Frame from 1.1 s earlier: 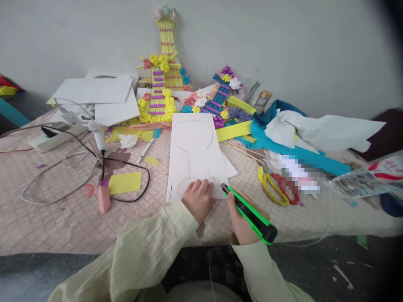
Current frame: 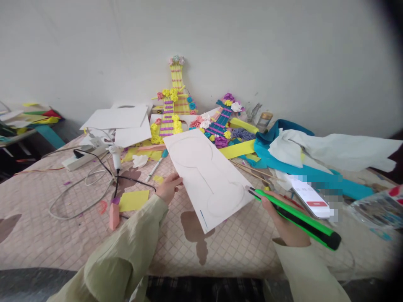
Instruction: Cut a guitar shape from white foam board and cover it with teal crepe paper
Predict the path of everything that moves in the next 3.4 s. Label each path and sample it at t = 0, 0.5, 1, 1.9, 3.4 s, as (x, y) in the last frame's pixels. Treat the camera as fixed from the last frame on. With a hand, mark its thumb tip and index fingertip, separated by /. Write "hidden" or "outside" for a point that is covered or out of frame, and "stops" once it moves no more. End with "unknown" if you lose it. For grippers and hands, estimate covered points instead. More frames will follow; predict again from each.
white foam board with guitar outline: (205, 174) (180, 173) (179, 173) (175, 173) (173, 172)
green and black utility knife: (293, 216) (246, 176) (242, 177) (239, 186) (239, 203)
left hand: (183, 179)/(185, 176) (175, 188)/(172, 198) (213, 195)/(218, 187) (211, 197)/(218, 186) (212, 199)/(217, 187)
right hand: (264, 199)/(263, 193) (231, 174)/(229, 172) (229, 174)/(227, 173) (227, 180)/(226, 182) (227, 190)/(226, 193)

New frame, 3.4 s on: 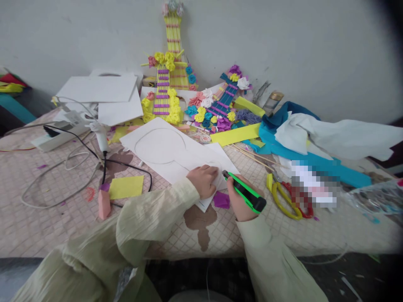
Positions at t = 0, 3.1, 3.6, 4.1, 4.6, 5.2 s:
white foam board with guitar outline: (171, 157) (175, 190) (177, 185) stops
green and black utility knife: (244, 191) (246, 147) (246, 154) (247, 158) (249, 163) (251, 168)
right hand: (232, 178)/(230, 180) (230, 151)/(230, 153) (231, 156)/(227, 155) (233, 158)/(229, 159) (235, 162)/(230, 160) (236, 164)/(233, 164)

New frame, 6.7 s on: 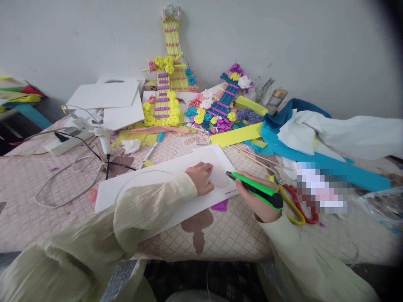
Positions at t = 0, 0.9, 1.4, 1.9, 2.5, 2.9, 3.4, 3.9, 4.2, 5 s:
white foam board with guitar outline: (171, 189) (171, 190) (190, 196) (211, 202) (210, 209) stops
green and black utility knife: (254, 189) (258, 203) (287, 171) (258, 123) (226, 141) (231, 148) (231, 154) (229, 160) (229, 160) (232, 154)
right hand: (240, 179)/(237, 176) (240, 188)/(239, 189) (261, 165)/(257, 167) (240, 131)/(241, 135) (215, 150)/(212, 148) (218, 153)/(216, 154) (217, 156)/(218, 161) (218, 159)/(217, 163) (218, 159)/(218, 163) (216, 156)/(215, 157)

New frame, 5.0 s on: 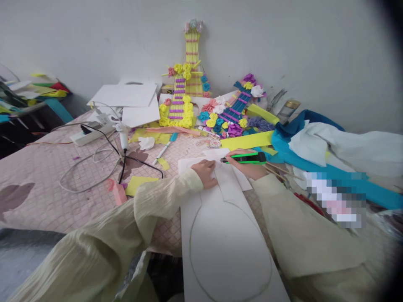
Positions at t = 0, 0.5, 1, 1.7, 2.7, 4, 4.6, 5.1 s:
green and black utility knife: (244, 158) (238, 167) (242, 161) (231, 146) (228, 165) (223, 174) (221, 177) (248, 159)
left hand: (215, 180)/(216, 166) (215, 180)/(216, 167) (216, 177)/(216, 169) (198, 176)/(205, 169) (201, 182)/(205, 171) (204, 187)/(205, 172) (204, 187)/(206, 172) (184, 157)/(189, 150)
right hand: (228, 158)/(226, 159) (229, 163)/(224, 162) (229, 159)/(226, 160) (216, 152)/(215, 152) (216, 163)/(216, 164) (210, 170)/(213, 172) (209, 173)/(211, 175) (223, 160)/(225, 167)

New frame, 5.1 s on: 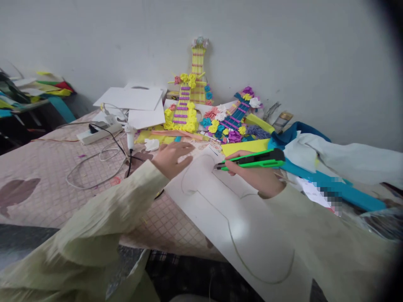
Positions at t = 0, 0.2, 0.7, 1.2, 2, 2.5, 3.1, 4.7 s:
white foam board with guitar outline: (232, 207) (237, 207) (231, 145) (232, 163) (233, 164) (234, 164) (232, 164) (226, 163)
green and black utility knife: (251, 161) (272, 155) (268, 114) (225, 158) (226, 162) (226, 164) (234, 162) (178, 161)
left hand: (193, 158)/(196, 151) (188, 155)/(187, 166) (194, 166)/(196, 167) (200, 183)/(204, 175) (205, 185)/(205, 176) (204, 185)/(204, 175) (204, 185)/(204, 175) (177, 155)/(177, 158)
right hand: (229, 162)/(230, 167) (235, 156)/(234, 160) (226, 132)/(217, 125) (212, 163)/(208, 161) (214, 165)/(210, 164) (214, 167)/(210, 166) (220, 161)/(216, 161) (247, 175)/(248, 175)

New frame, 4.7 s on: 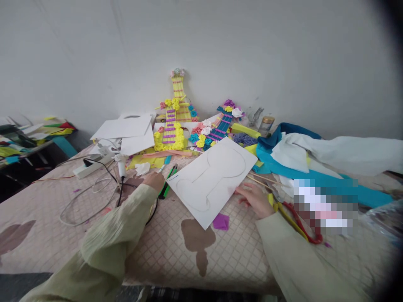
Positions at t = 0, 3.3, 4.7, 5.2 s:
white foam board with guitar outline: (213, 177) (218, 188) (249, 94) (213, 217)
left hand: (166, 177)/(166, 179) (201, 186)/(203, 181) (152, 164)/(154, 160) (152, 178)/(152, 178)
right hand: (235, 187)/(237, 186) (242, 170)/(239, 169) (277, 131)/(277, 127) (249, 198)/(237, 195)

